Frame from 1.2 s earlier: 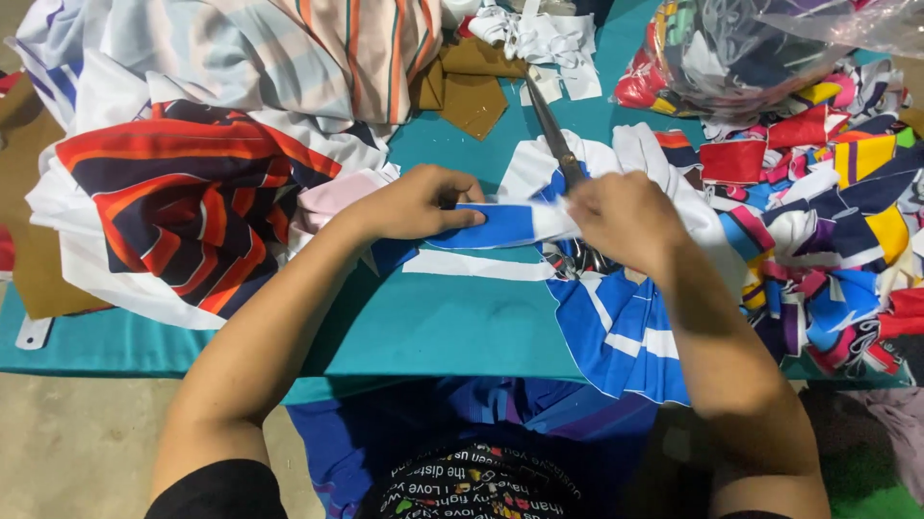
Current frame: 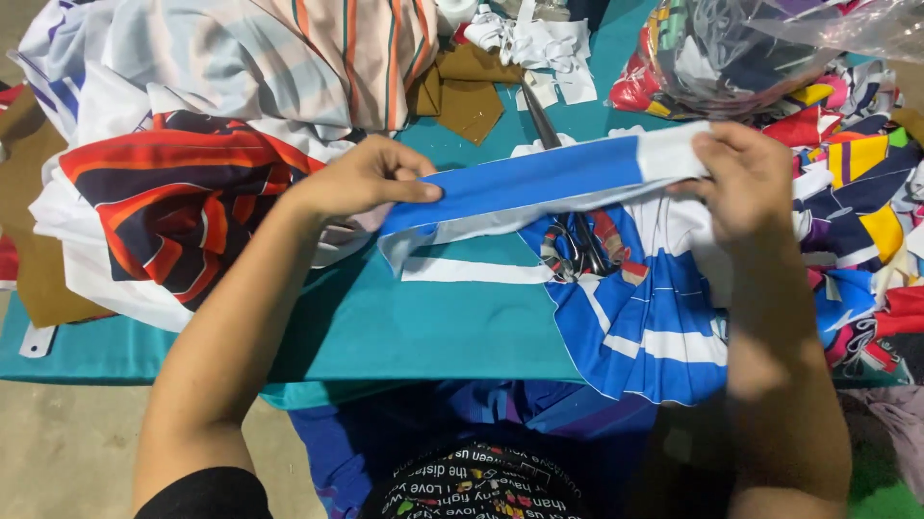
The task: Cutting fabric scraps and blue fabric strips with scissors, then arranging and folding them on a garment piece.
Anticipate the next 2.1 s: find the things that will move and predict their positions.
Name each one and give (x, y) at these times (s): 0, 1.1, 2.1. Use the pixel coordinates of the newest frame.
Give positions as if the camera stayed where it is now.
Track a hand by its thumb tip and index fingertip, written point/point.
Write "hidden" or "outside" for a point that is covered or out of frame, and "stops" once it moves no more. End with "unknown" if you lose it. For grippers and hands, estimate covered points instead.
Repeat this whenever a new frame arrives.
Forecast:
blue and white fabric strip: (541, 180) (555, 219) (580, 210)
left hand: (432, 197)/(440, 195) (403, 221)/(405, 214) (491, 188)/(481, 172)
right hand: (703, 142)/(687, 133) (719, 203)/(717, 199) (728, 197)/(723, 192)

